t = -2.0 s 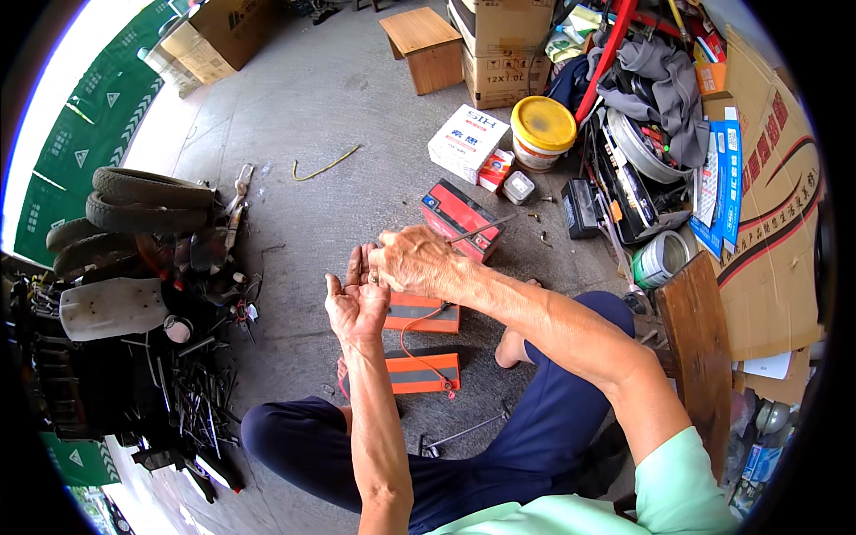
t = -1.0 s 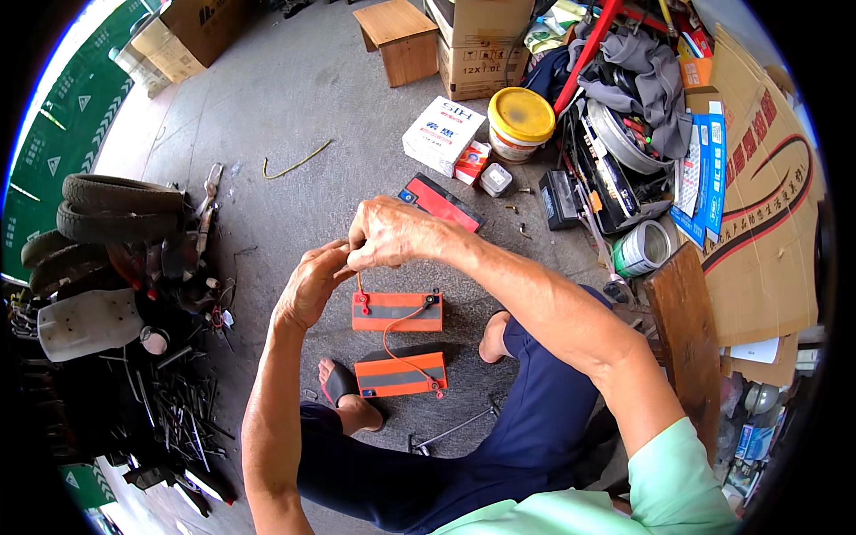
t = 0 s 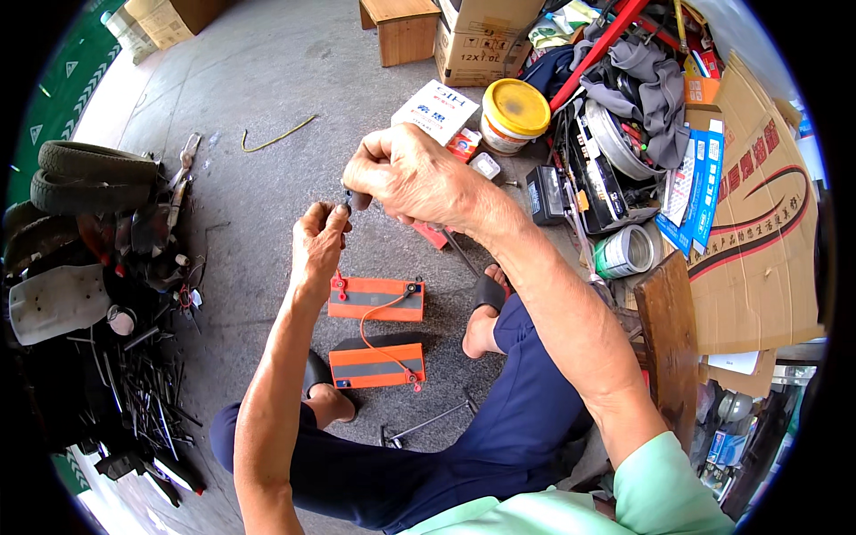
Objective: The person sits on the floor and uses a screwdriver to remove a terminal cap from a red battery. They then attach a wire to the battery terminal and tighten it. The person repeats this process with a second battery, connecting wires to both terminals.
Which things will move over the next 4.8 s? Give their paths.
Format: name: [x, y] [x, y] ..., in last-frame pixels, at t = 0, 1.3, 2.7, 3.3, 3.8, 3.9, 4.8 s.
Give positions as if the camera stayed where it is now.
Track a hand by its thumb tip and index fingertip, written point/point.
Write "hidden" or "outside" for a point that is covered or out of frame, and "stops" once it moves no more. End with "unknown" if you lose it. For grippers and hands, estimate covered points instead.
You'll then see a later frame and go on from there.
red-handled screwdriver: [448, 238] hidden [439, 198] [445, 224] [452, 282] hidden hidden
orange wire with terminal caps: [338, 267] [347, 204] [347, 213] [347, 226] [349, 231] [351, 229] [360, 214]
left hand: [344, 206]/[346, 218] [347, 200]/[359, 201] [351, 209]/[359, 208] [351, 213]/[357, 208] [352, 219]/[354, 212] [355, 222]/[358, 215] [352, 226]/[355, 220]
right hand: [354, 176]/[372, 196] [361, 181]/[358, 189] [359, 202]/[357, 199] [354, 209]/[359, 201] [358, 206]/[365, 190] [360, 208]/[367, 192] [360, 111]/[370, 112]

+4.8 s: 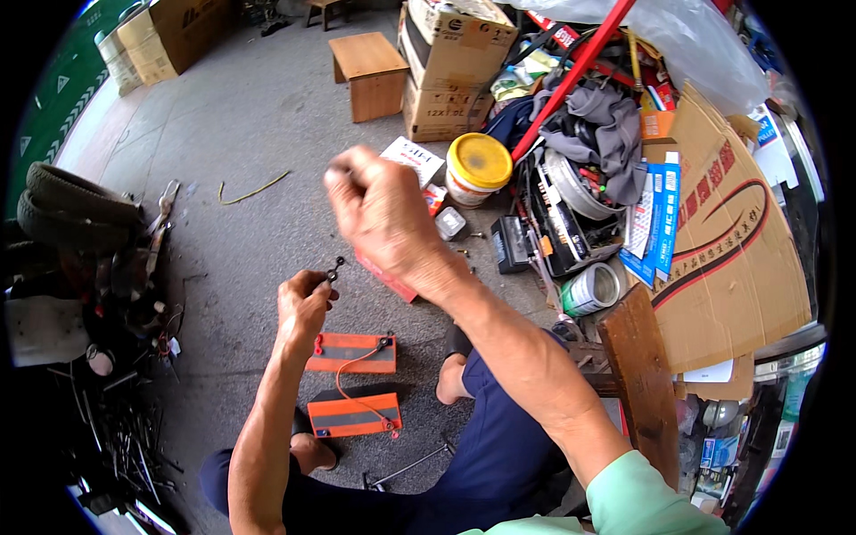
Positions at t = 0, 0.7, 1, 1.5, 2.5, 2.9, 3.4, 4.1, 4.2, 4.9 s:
red-handled screwdriver: hidden [358, 245] [362, 245] [352, 253] hidden hidden hidden hidden hidden [285, 201]
orange wire with terminal caps: [333, 273] [333, 279] [334, 279] [334, 280] hidden hidden hidden hidden hidden [326, 229]
left hand: [326, 284]/[329, 278] [330, 284]/[333, 279] [331, 284]/[335, 281] [330, 286]/[335, 282] [345, 253]/[346, 248] [355, 240]/[355, 240] [354, 252]/[353, 250] [352, 240]/[348, 242] [352, 237]/[346, 241] [325, 234]/[323, 228]
right hand: [332, 182]/[341, 182] [384, 123]/[366, 130] [381, 127]/[365, 142] [356, 142]/[340, 148] [336, 195]/[361, 171] [347, 192]/[355, 176] [363, 197]/[370, 185] [349, 192]/[366, 184] [346, 191]/[364, 183] [342, 231]/[360, 197]

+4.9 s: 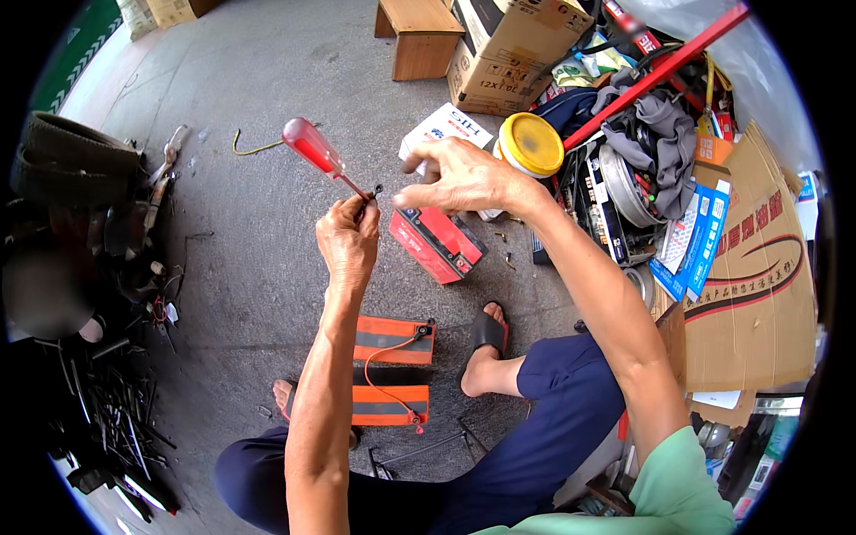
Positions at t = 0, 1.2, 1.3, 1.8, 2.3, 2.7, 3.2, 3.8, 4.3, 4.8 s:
red-handled screwdriver: [325, 158] [330, 156] [323, 158] [263, 194] [277, 187] [284, 185] [287, 198] [326, 197] [458, 256] [463, 260]
red battery: [437, 242] [427, 244] [420, 240] [436, 226] [440, 221] [436, 225] [409, 226] [411, 245] [406, 251] [406, 251]
orange wire with terminal caps: [372, 197] [370, 190] [370, 189] [363, 191] [377, 196] [383, 198] [385, 204] [401, 209] [343, 281] [340, 288]
left hand: [371, 203]/[368, 195] [366, 199]/[362, 192] [365, 200]/[363, 193] [358, 201]/[357, 192] [371, 206]/[371, 197] [377, 205]/[377, 196] [379, 214]/[380, 204] [392, 218]/[390, 208] [410, 242]/[412, 229] [399, 241]/[400, 227]
right hand: [406, 206]/[422, 166] [435, 271]/[459, 209] [417, 262]/[448, 209] [425, 215]/[454, 185] [426, 204]/[453, 189] [418, 217]/[452, 188] [382, 237]/[422, 203] [397, 260]/[403, 215] [488, 93]/[477, 115] [482, 284]/[494, 250]

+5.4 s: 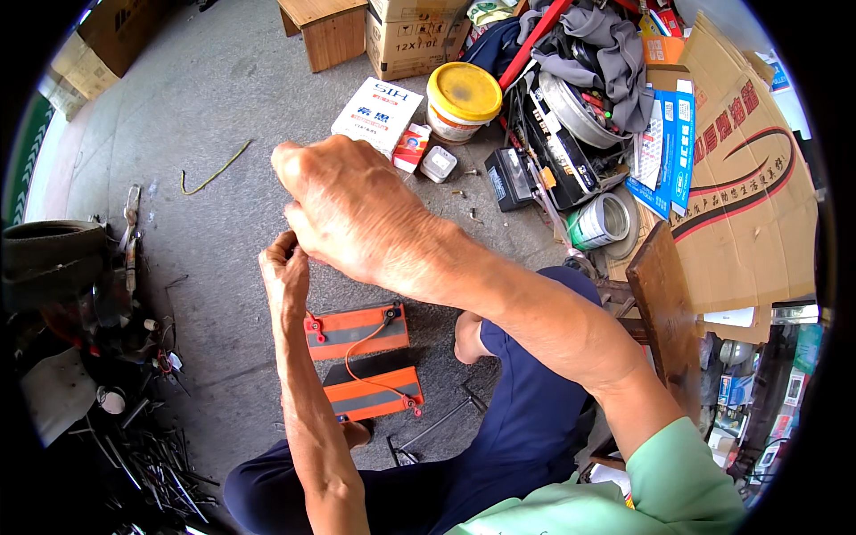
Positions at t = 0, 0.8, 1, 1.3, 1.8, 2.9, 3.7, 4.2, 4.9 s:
red-handled screwdriver: [370, 233] [299, 228] [298, 235] [279, 278] [275, 263] [280, 197] [289, 190] stops
orange wire with terminal caps: [306, 314] [301, 308] [305, 308] [304, 304] [300, 309] [308, 265] [314, 223] stops
left hand: [303, 241]/[308, 232] [299, 267]/[306, 265] [299, 275]/[305, 275] [297, 298]/[301, 289] [280, 290]/[284, 282] [294, 232]/[297, 226] [305, 231]/[307, 228] stops
right hand: [301, 201]/[311, 189] [290, 226]/[301, 211] [287, 247]/[294, 225] [271, 296]/[274, 265] [263, 280]/[271, 249] [269, 198]/[276, 184] [282, 194]/[285, 177] unknown

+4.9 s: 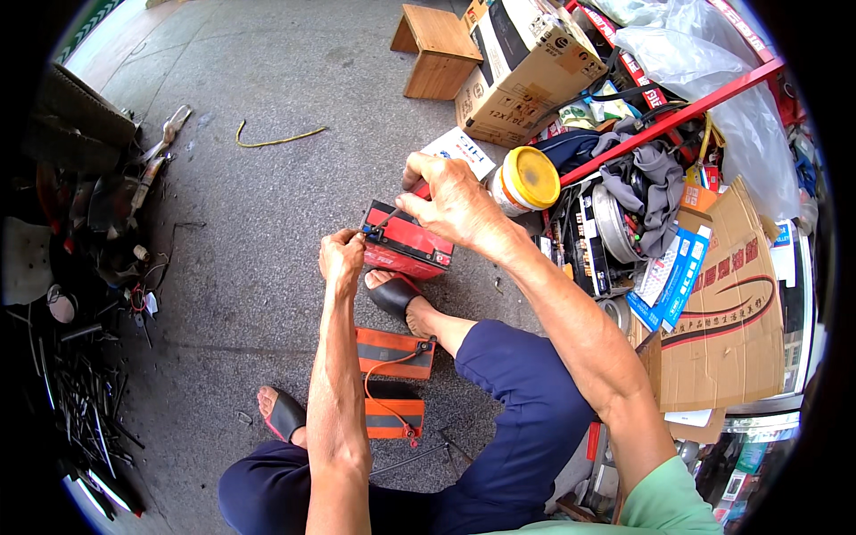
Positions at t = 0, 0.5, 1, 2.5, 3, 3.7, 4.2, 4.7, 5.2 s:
red-handled screwdriver: [412, 197] [411, 200] [417, 201] [403, 205] [396, 197] [395, 206] [394, 212] [402, 201] [398, 202]
orange wire with terminal caps: [366, 235] [366, 235] [368, 234] [370, 234] [330, 266] [367, 278] [343, 304] stops
left hand: [359, 235]/[359, 235] [359, 238]/[358, 236] [359, 236]/[355, 237] [359, 234]/[356, 234] [325, 270]/[327, 279] [308, 268]/[304, 242] [352, 243]/[356, 230] [353, 239]/[357, 228] [356, 237]/[358, 228]
right hand: [402, 202]/[414, 186] [404, 202]/[413, 188] [413, 202]/[423, 188] [403, 195]/[414, 179] [396, 188]/[414, 169] [371, 182]/[390, 178] [394, 175]/[404, 169] [416, 163]/[421, 165] [409, 161]/[414, 162]

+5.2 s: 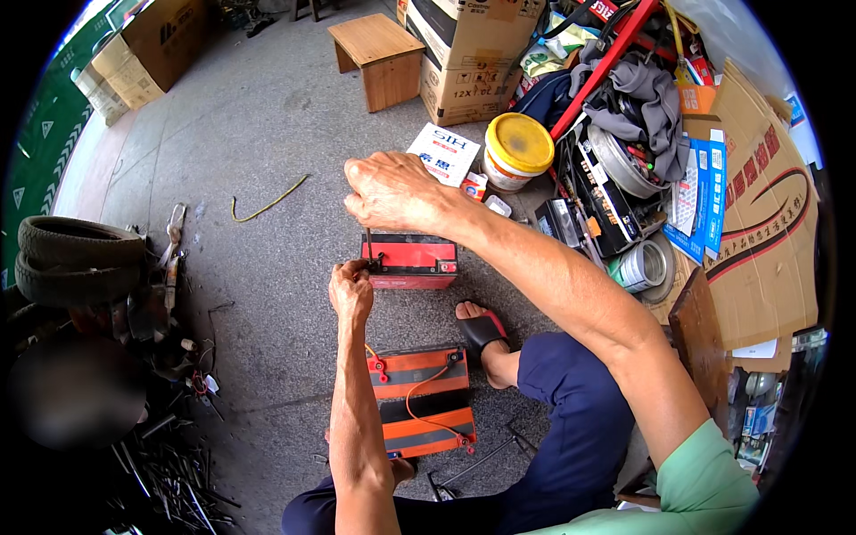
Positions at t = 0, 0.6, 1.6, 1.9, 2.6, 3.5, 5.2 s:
red-handled screwdriver: [369, 239] [368, 249] [367, 265] [366, 270] stops
orange wire with terminal caps: [368, 341] [370, 342] [366, 282] stops
left hand: [363, 272]/[363, 262] [363, 274]/[364, 263] [367, 279]/[365, 287] [365, 281]/[363, 284] stops
right hand: [362, 198]/[371, 194] [354, 222]/[368, 202] [355, 238]/[368, 217] [349, 233]/[363, 215] [354, 239]/[361, 214] [345, 229]/[361, 209] [353, 232]/[362, 210]

